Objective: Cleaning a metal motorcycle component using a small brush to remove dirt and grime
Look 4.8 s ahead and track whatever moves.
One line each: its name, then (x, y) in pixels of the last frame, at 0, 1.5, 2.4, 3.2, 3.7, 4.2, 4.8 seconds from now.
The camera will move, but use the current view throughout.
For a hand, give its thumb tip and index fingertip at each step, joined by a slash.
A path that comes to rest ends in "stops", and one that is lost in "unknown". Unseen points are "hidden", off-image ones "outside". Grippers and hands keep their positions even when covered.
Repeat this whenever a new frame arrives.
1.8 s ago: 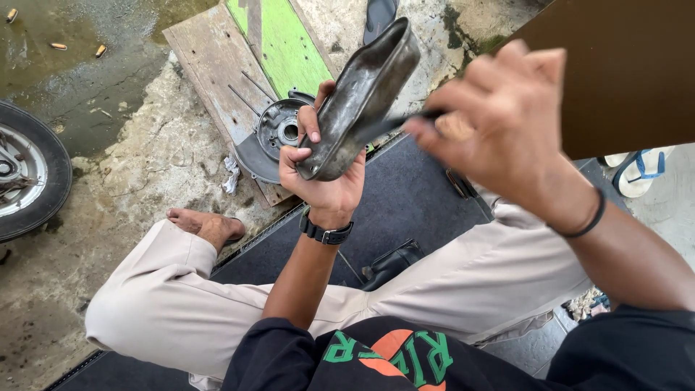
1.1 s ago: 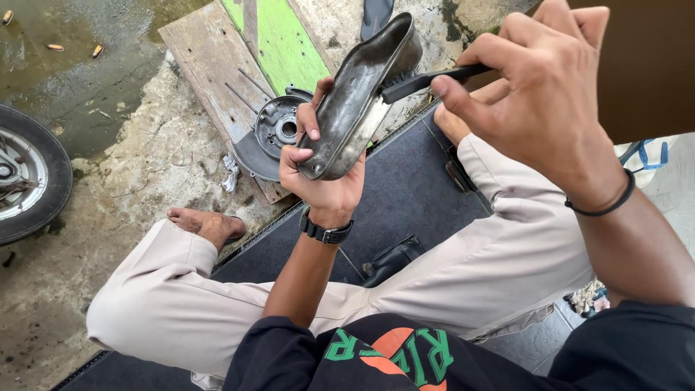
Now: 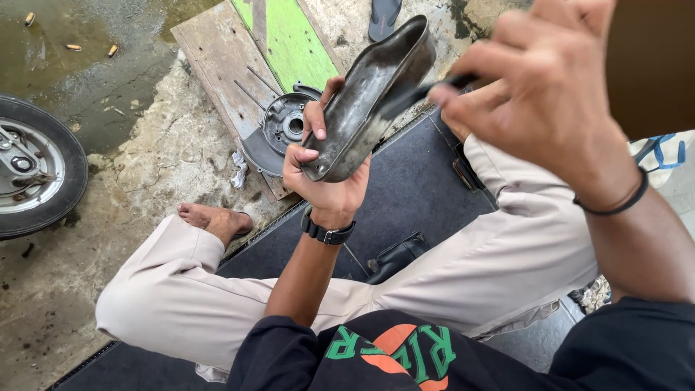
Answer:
oblong metal cover pan: (368, 99) (369, 97) (371, 96) (369, 102) (372, 107) (370, 105) (368, 114)
small black brush: (447, 84) (454, 74) (462, 67) (464, 70) (437, 112) (467, 76) (446, 119)
left hand: (311, 150)/(318, 137) (314, 156)/(318, 139) (317, 157)/(321, 140) (313, 157)/(321, 140) (311, 159)/(321, 141) (310, 160)/(320, 143) (303, 172)/(314, 155)
right hand: (435, 86)/(456, 78) (426, 85)/(470, 71) (437, 80)/(477, 67) (437, 77)/(482, 64) (423, 100)/(465, 90) (435, 76)/(478, 74) (426, 113)/(471, 97)

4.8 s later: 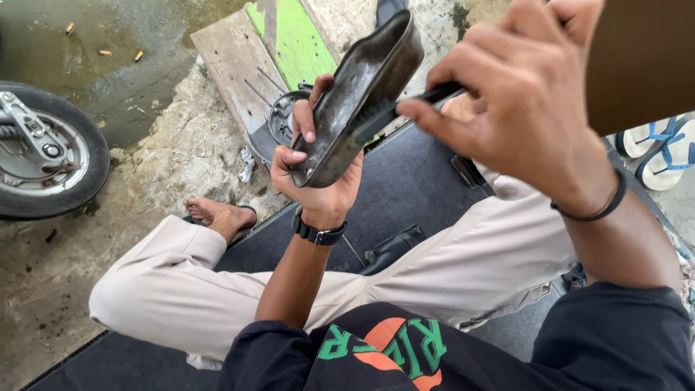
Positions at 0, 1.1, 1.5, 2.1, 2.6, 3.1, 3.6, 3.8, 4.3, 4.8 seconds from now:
oblong metal cover pan: (357, 100) (345, 107) (359, 96) (375, 95) (353, 97) (338, 112) (336, 113) (331, 115) (336, 124) (337, 120)
small black brush: (427, 98) (445, 71) (476, 44) (510, 24) (457, 54) (391, 112) (415, 70) (394, 88) (396, 93) (400, 95)
left hand: (299, 155)/(309, 139) (298, 166)/(307, 153) (306, 157)/(319, 144) (312, 161)/(325, 148) (291, 171)/(303, 158) (282, 159)/(296, 151) (282, 157)/(297, 150) (280, 154)/(294, 150) (286, 165)/(300, 157) (285, 162)/(299, 156)
right hand: (408, 94)/(448, 77) (414, 73)/(451, 62) (433, 75)/(487, 49) (460, 24)/outside (422, 52)/(474, 37) (366, 110)/(392, 102) (386, 58)/(416, 64) (371, 80)/(399, 85) (371, 88)/(400, 93) (374, 89)/(403, 94)

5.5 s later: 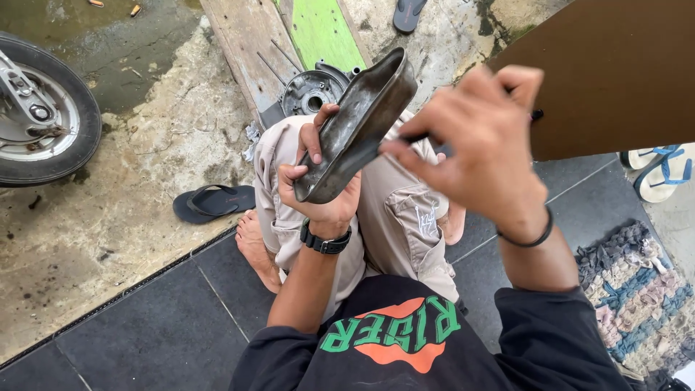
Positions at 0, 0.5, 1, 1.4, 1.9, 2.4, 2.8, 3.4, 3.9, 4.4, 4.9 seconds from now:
small black brush: (407, 139) (450, 87) (409, 142) (404, 146) (458, 91) (414, 145) (444, 113) (417, 138) (460, 96) (406, 158) (447, 117)
right hand: (381, 131)/(410, 133) (422, 77)/(451, 86) (376, 136)/(411, 137) (373, 136)/(413, 137) (427, 77)/(463, 91) (380, 134)/(418, 141) (414, 104)/(448, 107) (393, 126)/(423, 129) (431, 83)/(465, 92) (382, 153)/(412, 156) (415, 105)/(450, 112)

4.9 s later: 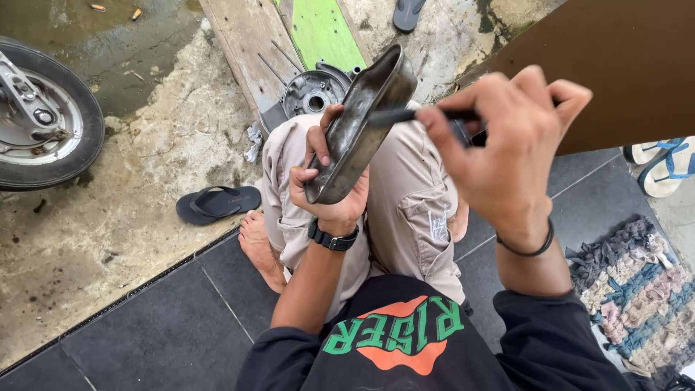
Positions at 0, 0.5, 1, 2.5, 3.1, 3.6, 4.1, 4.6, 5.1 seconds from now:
oblong metal cover pan: (361, 125) (360, 129) (368, 131) (354, 119) (349, 119) (345, 117) stops
small black brush: (443, 115) (427, 143) (452, 37) (444, 103) (403, 123) (395, 122) (381, 142) (406, 113) (388, 137)
left hand: (312, 171)/(323, 163) (313, 174)/(323, 165) (314, 157)/(330, 157) (277, 158)/(324, 91) (278, 158)/(319, 96) (280, 156)/(312, 96) (275, 153)/(314, 92) (281, 155)/(312, 94) (280, 158)/(313, 94)
right hand: (411, 103)/(447, 109) (399, 139)/(432, 138) (438, 101)/(423, 23) (444, 101)/(445, 98) (413, 146)/(407, 125) (403, 144)/(402, 123) (393, 164)/(383, 140) (410, 129)/(411, 112) (395, 154)/(390, 143)

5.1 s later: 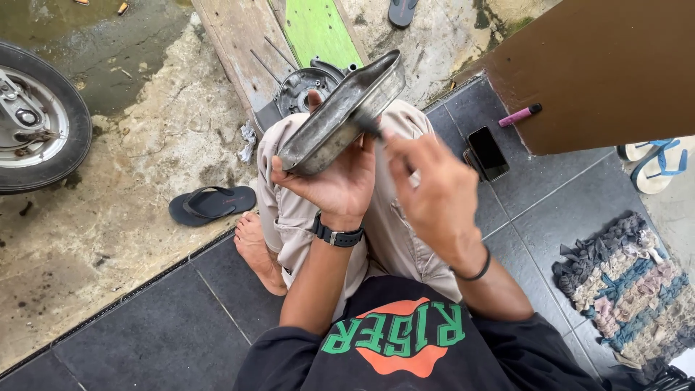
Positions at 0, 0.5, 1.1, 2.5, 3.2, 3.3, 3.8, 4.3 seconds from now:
oblong metal cover pan: (342, 114) (346, 114) (356, 118) (350, 115) (349, 115) (347, 115) stops
small black brush: (388, 139) (400, 138) (387, 136) (434, 118) (376, 150) (376, 147) (414, 132) (433, 118)
left hand: (275, 160)/(309, 93) (279, 157)/(313, 93) (286, 156)/(329, 92) (276, 159)/(317, 93) (271, 161)/(318, 95) (276, 155)/(317, 94) (277, 163)/(316, 99) (276, 161)/(313, 98)
right hand: (395, 157)/(390, 146) (392, 145)/(385, 134) (346, 154)/(371, 138) (391, 113)/(414, 116) (342, 160)/(365, 152) (350, 156)/(368, 149) (370, 128)/(393, 133) (401, 107)/(413, 118)

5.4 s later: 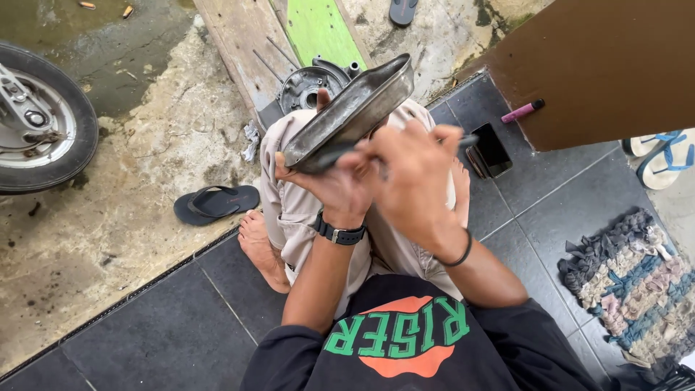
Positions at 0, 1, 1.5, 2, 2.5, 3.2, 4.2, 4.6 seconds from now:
oblong metal cover pan: (347, 113) (352, 114) (350, 115) (407, 117) (421, 107) (374, 98) (363, 103) (364, 104)
small black brush: (375, 150) (379, 147) (418, 122) (503, 46) (536, 18) (464, 22) (396, 136) (394, 145)
left hand: (275, 155)/(321, 93) (276, 158)/(321, 92) (272, 155)/(327, 92) (339, 191)/(353, 116) (408, 180)/(370, 124) (285, 124)/(335, 74) (297, 139)/(326, 98) (298, 137)/(330, 100)
right hand: (361, 158)/(364, 153) (351, 156)/(372, 149) (379, 125)/(404, 113) (446, 83)/(470, 32) (459, 70)/(499, 8) (423, 51)/(439, 10) (392, 146)/(396, 148) (390, 157)/(392, 160)

